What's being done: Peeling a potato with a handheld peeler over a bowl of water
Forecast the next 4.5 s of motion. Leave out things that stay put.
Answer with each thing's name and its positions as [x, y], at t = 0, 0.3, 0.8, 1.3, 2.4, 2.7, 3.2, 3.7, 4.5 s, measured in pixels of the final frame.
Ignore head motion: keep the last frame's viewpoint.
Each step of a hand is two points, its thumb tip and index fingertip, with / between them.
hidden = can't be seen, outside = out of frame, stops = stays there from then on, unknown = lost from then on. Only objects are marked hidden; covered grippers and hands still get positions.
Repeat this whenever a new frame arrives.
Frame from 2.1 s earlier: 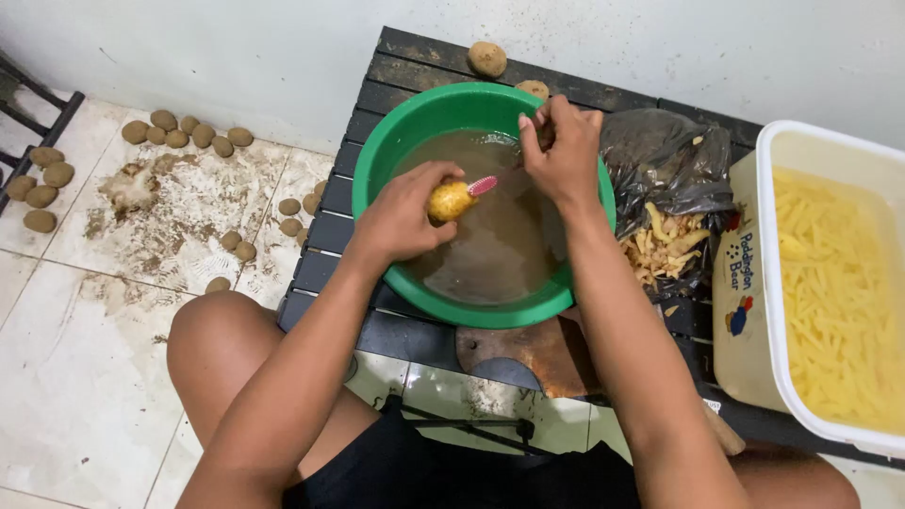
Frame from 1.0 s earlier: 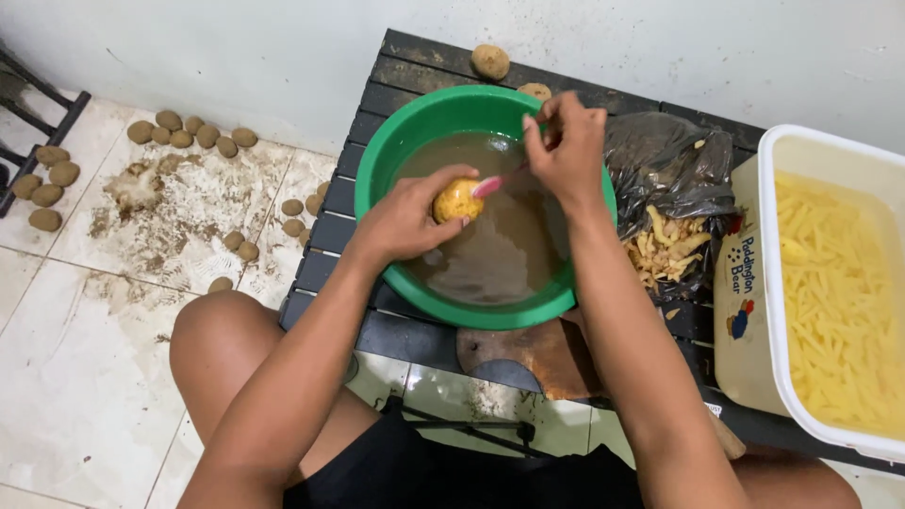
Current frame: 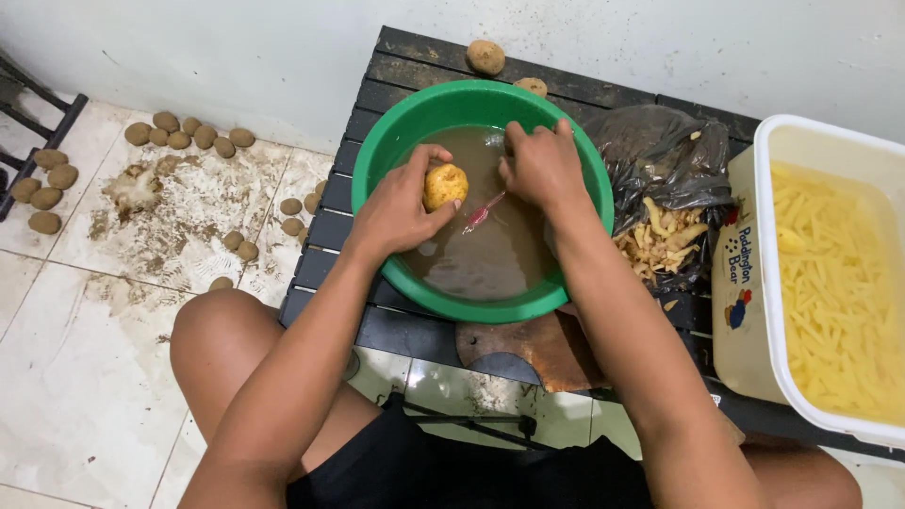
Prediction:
yellow potato: [445, 185] [448, 187] [454, 200] [451, 198] [450, 197] [448, 200] [451, 201] [453, 203] [444, 189]
pink toothbrush: [495, 201] [509, 164] [500, 168] [503, 162] [497, 177] [507, 166] [502, 162] [503, 164] [498, 190]
left hand: [454, 203]/[446, 162] [460, 208]/[455, 168] [464, 223]/[462, 177] [463, 222]/[466, 174] [457, 217]/[467, 167] [450, 211]/[466, 172] [456, 234]/[462, 173] [462, 238]/[464, 178] [456, 224]/[461, 161]
right hand: [503, 163]/[515, 145] [538, 111]/[548, 116] [516, 118]/[529, 112] [507, 116]/[532, 111] [513, 124]/[521, 113] [526, 116]/[537, 107] [514, 110]/[531, 107] [517, 119]/[533, 107] [510, 147]/[515, 125]

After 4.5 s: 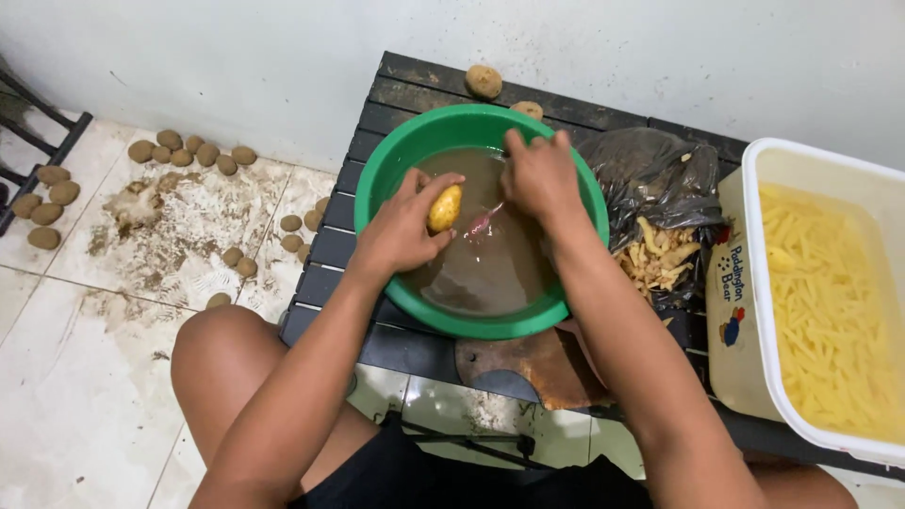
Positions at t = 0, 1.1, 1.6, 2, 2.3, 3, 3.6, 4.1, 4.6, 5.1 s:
yellow potato: [444, 208] [448, 220] [457, 229] [449, 215] [451, 222] [448, 232] [455, 225] stops
pink toothbrush: [496, 209] [503, 189] [512, 192] [495, 205] [502, 193] [486, 208] [501, 194] stops
left hand: [455, 242]/[461, 181] [457, 246]/[466, 198] [468, 256]/[470, 215] [448, 245]/[460, 191] [445, 248]/[464, 207] [447, 261]/[456, 215] [465, 262]/[466, 208] [449, 255]/[464, 202] [460, 252]/[467, 201] [449, 257]/[467, 203]
right hand: [508, 168]/[513, 147] [520, 139]/[529, 135] [531, 140]/[540, 139] [507, 164]/[519, 152] [510, 145]/[525, 141] [484, 170]/[496, 159] [504, 153]/[517, 144] [497, 153]/[510, 148] [494, 160]/[510, 151] [503, 149]/[519, 145]

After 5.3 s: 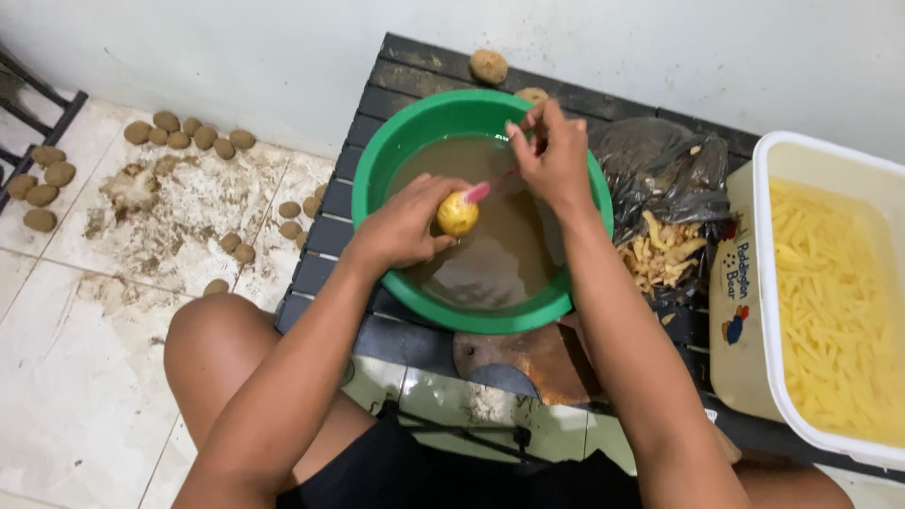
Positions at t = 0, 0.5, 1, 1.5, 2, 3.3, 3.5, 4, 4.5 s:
pink toothbrush: [502, 178] [504, 175] [500, 181] [504, 177] [508, 181] [491, 194] [503, 180] [504, 178] [509, 175]
left hand: [453, 248]/[471, 194] [452, 251]/[468, 188] [447, 247]/[461, 199] [451, 246]/[462, 198] [450, 241]/[458, 187] [450, 247]/[465, 195] [453, 246]/[465, 193] [450, 244]/[460, 192] [443, 232]/[454, 182]
right hand: [509, 129]/[526, 127] [515, 137]/[529, 135] [506, 143]/[518, 138] [513, 142]/[532, 134] [523, 138]/[543, 136] [485, 148]/[502, 142] [508, 136]/[523, 135] [509, 139]/[526, 136] [531, 143]/[546, 141]

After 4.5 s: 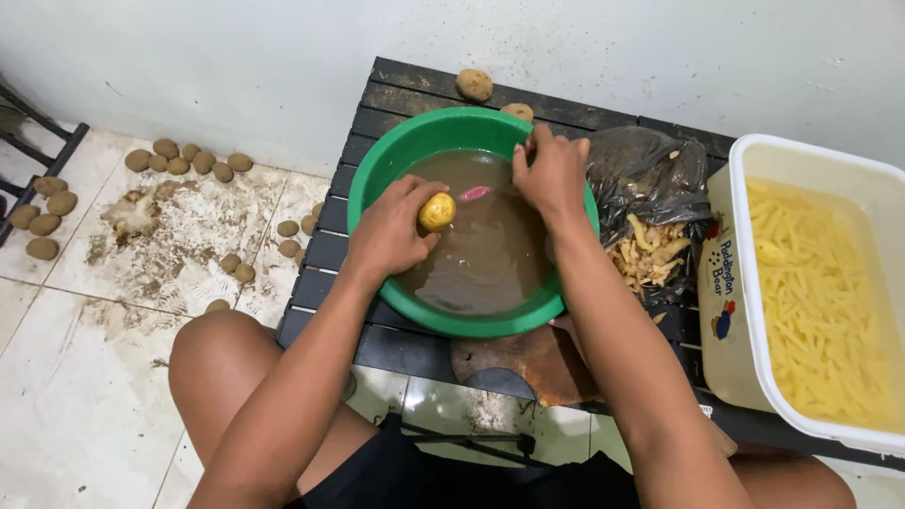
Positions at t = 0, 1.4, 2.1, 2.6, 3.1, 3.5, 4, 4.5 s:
yellow potato: [437, 212] [449, 225] [445, 229] [445, 228] [442, 221] [433, 212] [447, 230] [444, 234]
pink toothbrush: [498, 187] [493, 194] [487, 192] [487, 200] [491, 195] [494, 193] [490, 197] [488, 207]
left hand: [435, 244]/[444, 195] [441, 253]/[454, 204] [442, 257]/[445, 208] [446, 260]/[453, 213] [447, 254]/[448, 206] [440, 240]/[437, 192] [449, 253]/[465, 204] [445, 257]/[467, 217]
right hand: [516, 155]/[531, 152] [497, 162]/[511, 164] [494, 162]/[504, 164] [490, 166]/[502, 168] [501, 165]/[519, 165] [508, 156]/[522, 158] [493, 149]/[508, 154] [492, 152]/[507, 155]

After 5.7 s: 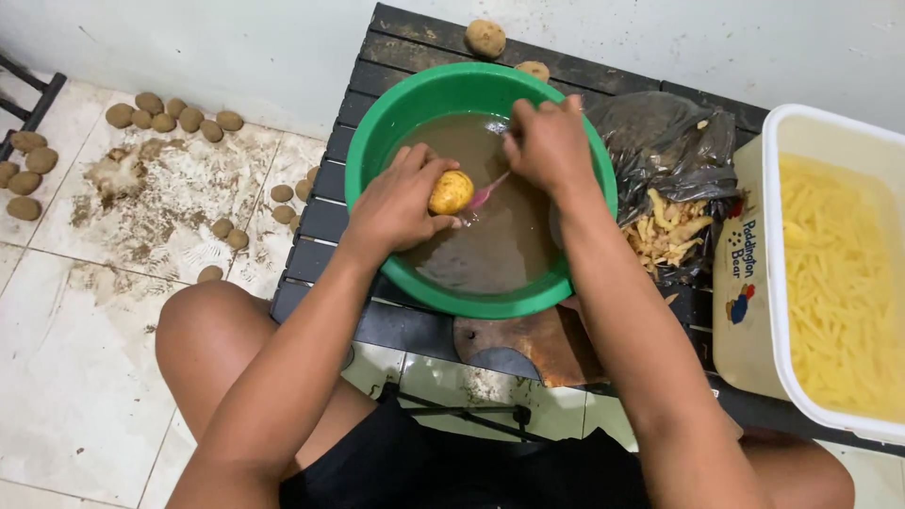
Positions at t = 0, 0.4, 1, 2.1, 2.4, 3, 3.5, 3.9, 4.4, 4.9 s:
pink toothbrush: [496, 182] [502, 162] [490, 182] [506, 167] [504, 168] [496, 191] [502, 173] [505, 171] [501, 175] [492, 183]
left hand: [454, 230]/[457, 173] [456, 245]/[466, 183] [459, 237]/[471, 182] [452, 232]/[473, 185] [452, 232]/[474, 184] [458, 216]/[464, 164] [455, 234]/[472, 172] [455, 233]/[475, 174] [456, 235]/[483, 177] [459, 222]/[475, 171]
right hand: [504, 141]/[519, 131] [509, 120]/[526, 120] [486, 133]/[508, 146] [514, 113]/[532, 131] [504, 121]/[525, 130] [497, 149]/[516, 140] [505, 112]/[522, 123] [515, 102]/[532, 110] [503, 111]/[521, 119] [482, 128]/[506, 122]

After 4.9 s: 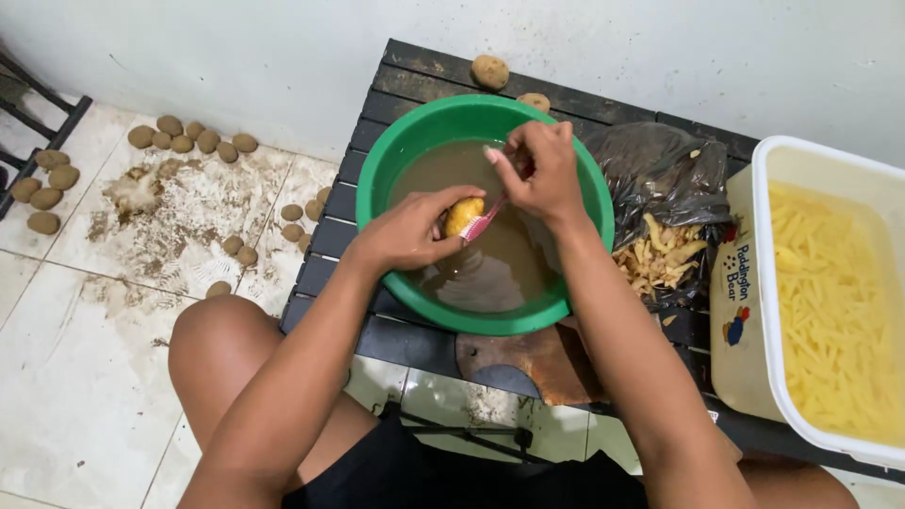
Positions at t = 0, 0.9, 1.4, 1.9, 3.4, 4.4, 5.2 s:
yellow potato: [464, 216] [461, 217] [456, 220] [460, 222] [457, 221] [459, 225] [446, 195]
pink toothbrush: [495, 208] [500, 206] [509, 188] [504, 198] [500, 214] [500, 204] [501, 198]
left hand: [464, 244]/[479, 196] [467, 250]/[477, 194] [465, 247]/[477, 196] [460, 249]/[476, 200] [453, 197]/[473, 204] [463, 202]/[463, 220] [463, 198]/[456, 184]
right hand: [486, 157]/[510, 151] [499, 152]/[520, 149] [512, 141]/[531, 137] [510, 155]/[521, 153] [502, 155]/[517, 153] [500, 158]/[515, 148] [513, 159]/[526, 153]

